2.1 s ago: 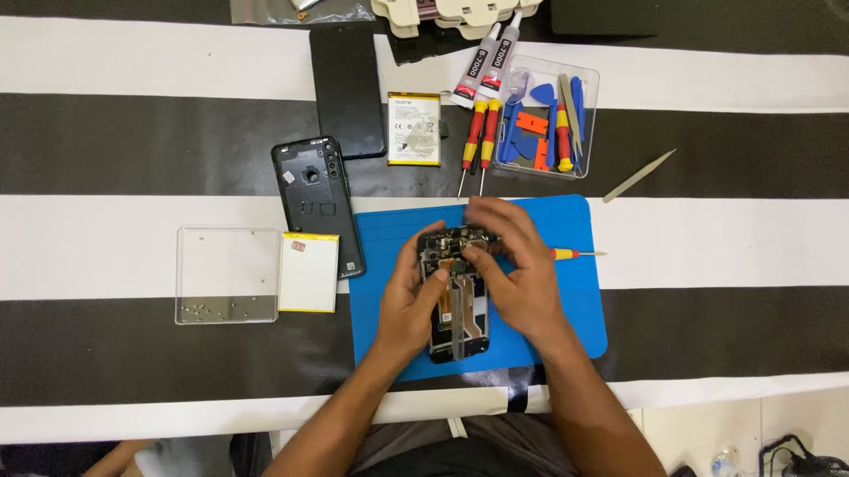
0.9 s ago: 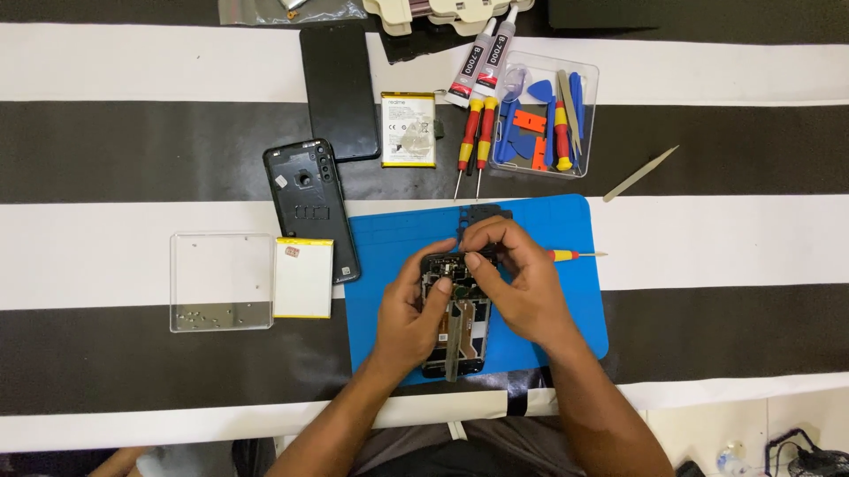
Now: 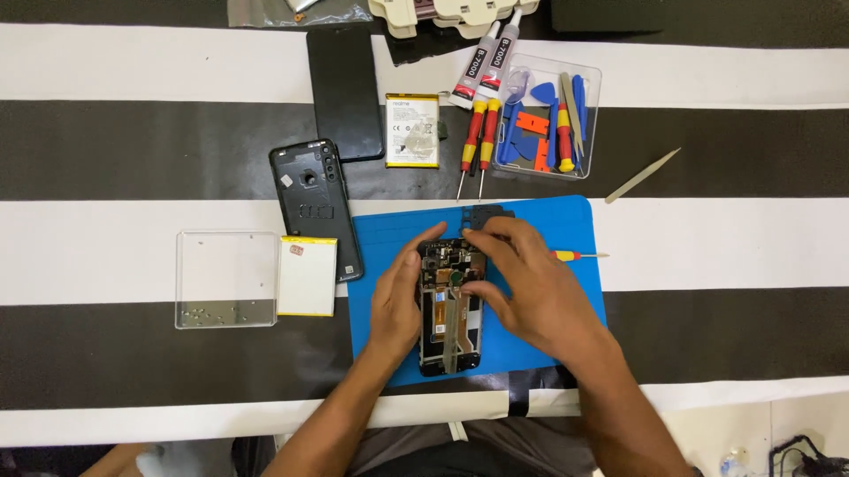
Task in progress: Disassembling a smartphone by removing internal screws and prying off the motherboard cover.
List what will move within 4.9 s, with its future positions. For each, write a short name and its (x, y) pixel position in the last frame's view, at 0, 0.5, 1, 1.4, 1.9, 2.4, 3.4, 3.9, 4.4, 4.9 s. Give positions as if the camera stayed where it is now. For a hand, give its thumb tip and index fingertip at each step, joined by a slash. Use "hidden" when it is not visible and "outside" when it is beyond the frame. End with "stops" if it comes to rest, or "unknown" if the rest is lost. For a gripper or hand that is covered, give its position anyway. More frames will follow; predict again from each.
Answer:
opened smartphone chassis: (451, 306) (447, 289) (446, 288) (446, 289) (450, 294) (458, 301) (445, 300) (440, 302) (439, 305) (437, 309)
left hand: (411, 256)/(445, 224) (446, 220)/(468, 204) (448, 226)/(468, 206) (459, 248)/(463, 206) (457, 265)/(465, 201) (464, 285)/(476, 213) (449, 267)/(469, 207) (454, 276)/(473, 216) (454, 281)/(478, 226) (463, 280)/(474, 228)
right hand: (470, 288)/(468, 235) (472, 266)/(460, 213) (472, 240)/(455, 213) (474, 240)/(458, 208) (486, 229)/(468, 224) (483, 247)/(474, 251) (502, 244)/(485, 239) (486, 249)/(479, 251) (483, 253)/(480, 255) (479, 251)/(477, 257)

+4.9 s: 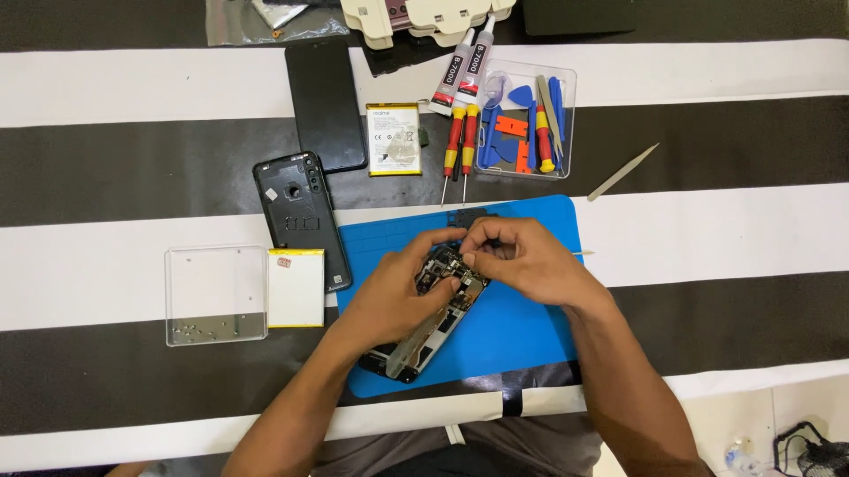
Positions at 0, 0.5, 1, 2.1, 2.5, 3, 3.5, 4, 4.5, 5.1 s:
opened smartphone chassis: (427, 314) (424, 319) (423, 320) (423, 320) (409, 291) (346, 261) (400, 284) (420, 293) (430, 300) (435, 301)
black plastic motherboard cover: (468, 216) (468, 216) (468, 216) (468, 216) (468, 216) (468, 216) (474, 235) (485, 221) (442, 243) (427, 247)
left hand: (452, 284)/(460, 232) (449, 281)/(447, 224) (446, 286)/(447, 227) (443, 289)/(444, 228) (414, 247)/(411, 201) (319, 209)/(313, 167) (393, 236)/(390, 201) (420, 243)/(421, 216) (414, 250)/(430, 221) (400, 214)/(447, 212)
right hand: (465, 255)/(464, 260) (452, 267)/(446, 257) (447, 272)/(442, 260) (443, 270)/(439, 255) (474, 239)/(465, 217) (481, 244)/(479, 204) (485, 240)/(479, 210) (500, 222)/(508, 187) (460, 246)/(457, 214) (459, 247)/(456, 215)

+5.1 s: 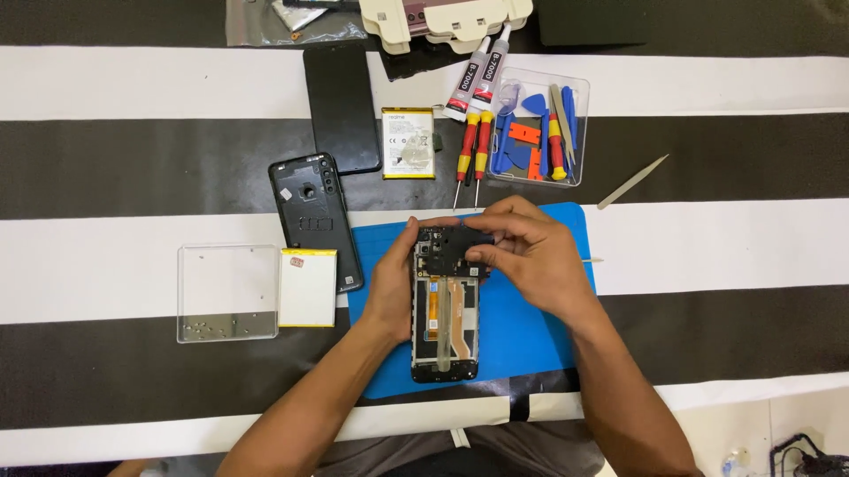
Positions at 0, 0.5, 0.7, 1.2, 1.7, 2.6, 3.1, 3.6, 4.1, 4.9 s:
black plastic motherboard cover: (459, 252) (443, 246) (443, 245) (440, 246) (439, 247) (441, 248) (441, 250) (445, 248) (453, 250) (457, 258)
left hand: (414, 217)/(459, 217) (408, 223)/(451, 220) (408, 221)/(450, 218) (405, 220)/(447, 216) (406, 219)/(455, 216) (405, 222)/(455, 216) (419, 237)/(453, 213) (433, 289)/(456, 222) (431, 298)/(466, 223) (429, 273)/(471, 222)
right hand: (471, 252)/(469, 220) (460, 248)/(452, 215) (457, 266)/(455, 217) (466, 277)/(453, 223) (459, 278)/(448, 233) (455, 281)/(443, 247) (455, 276)/(436, 254) (457, 277)/(439, 252) (462, 283)/(445, 252) (465, 288)/(454, 233)

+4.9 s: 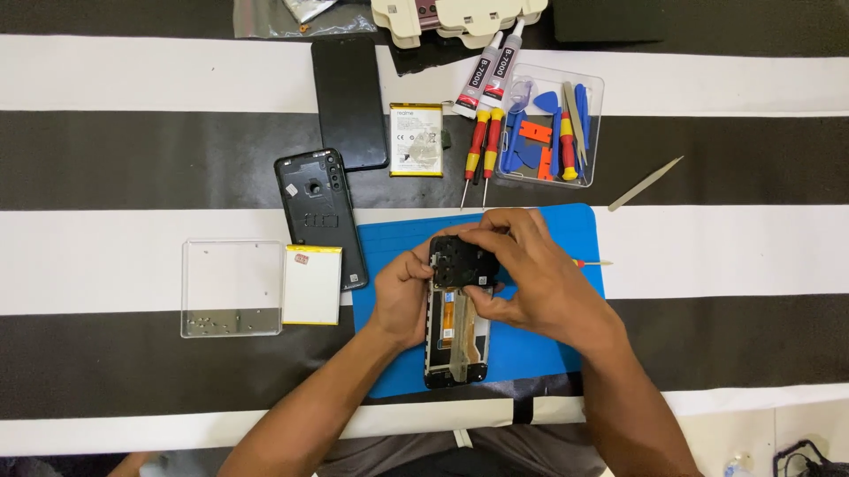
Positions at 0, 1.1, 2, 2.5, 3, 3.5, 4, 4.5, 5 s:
black plastic motherboard cover: (466, 262) (464, 265) (464, 264) (474, 276) (483, 270) (479, 269) (468, 260) (478, 265) (476, 269)
left hand: (435, 274)/(479, 221) (431, 272)/(472, 233) (468, 277)/(479, 222) (467, 295)/(461, 223) (480, 283)/(487, 270) (486, 276)/(492, 279) (474, 263)/(483, 264) (464, 271)/(476, 247) (462, 266)/(478, 270)
right hand: (472, 289)/(461, 233) (473, 291)/(455, 246) (472, 292)/(452, 246) (474, 273)/(464, 250) (484, 262)/(484, 249) (475, 252)/(469, 251) (477, 259)/(468, 237) (474, 261)/(466, 237) (479, 256)/(465, 244)

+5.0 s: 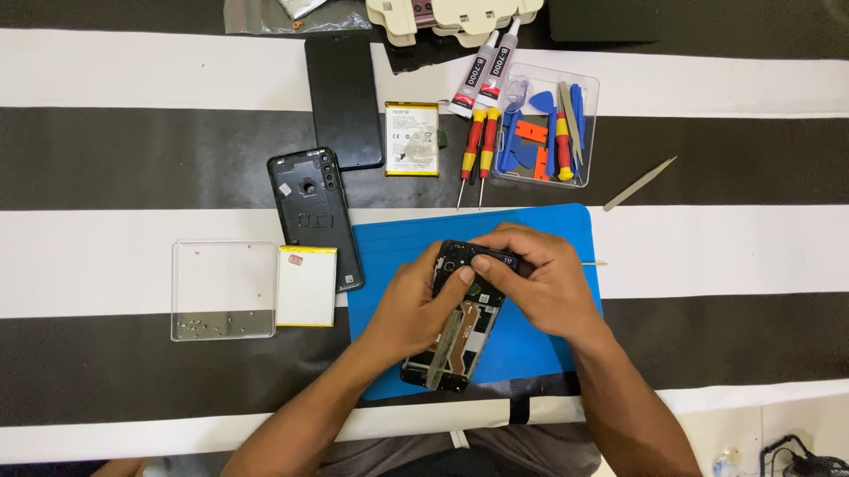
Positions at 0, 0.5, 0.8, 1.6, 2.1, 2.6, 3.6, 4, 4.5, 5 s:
opened smartphone chassis: (458, 315) (461, 318) (462, 317) (460, 320) (475, 315) (476, 312) (479, 319) (480, 322) (476, 309) (467, 291)
black plastic motherboard cover: (474, 269) (474, 270) (475, 271) (479, 273) (492, 268) (492, 267) (486, 259) stops
left hand: (459, 267)/(475, 270) (461, 267)/(473, 275) (464, 265)/(472, 279) (474, 280)/(472, 280) (457, 286)/(485, 274) (459, 288)/(483, 255) (474, 312)/(472, 230) (482, 311)/(465, 237) (473, 291)/(476, 242) (472, 295)/(479, 244)
right hand: (477, 256)/(463, 245) (476, 250)/(461, 239) (478, 249)/(461, 237) (477, 257)/(469, 244) (498, 248)/(489, 238) (498, 246)/(488, 235) (497, 238)/(482, 229) (497, 236)/(482, 231) (497, 233)/(486, 227) (503, 243)/(491, 239)

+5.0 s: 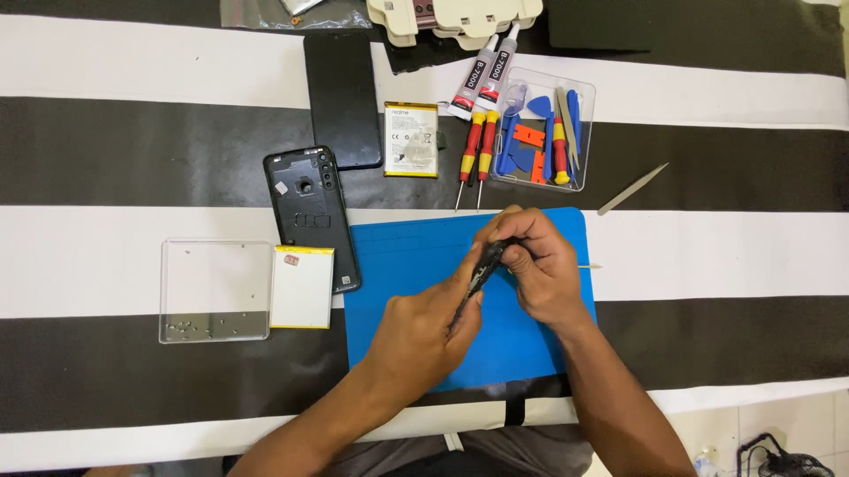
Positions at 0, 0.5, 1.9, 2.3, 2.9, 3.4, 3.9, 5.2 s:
opened smartphone chassis: (470, 293) (464, 294) (443, 266) (443, 279) (446, 274) (447, 274) (445, 271) (443, 286)
left hand: (475, 297)/(483, 246) (477, 295)/(478, 250) (464, 266)/(452, 250) (461, 257)/(457, 246) (454, 282)/(456, 261) (453, 281)/(454, 264) (452, 278)/(450, 261) (439, 281)/(439, 258)
right hand: (507, 245)/(494, 241) (509, 254)/(496, 241) (496, 239)/(496, 247) (486, 243)/(489, 244) (479, 261)/(484, 252) (476, 261)/(469, 254) (470, 268)/(471, 252) (487, 264)/(480, 224)

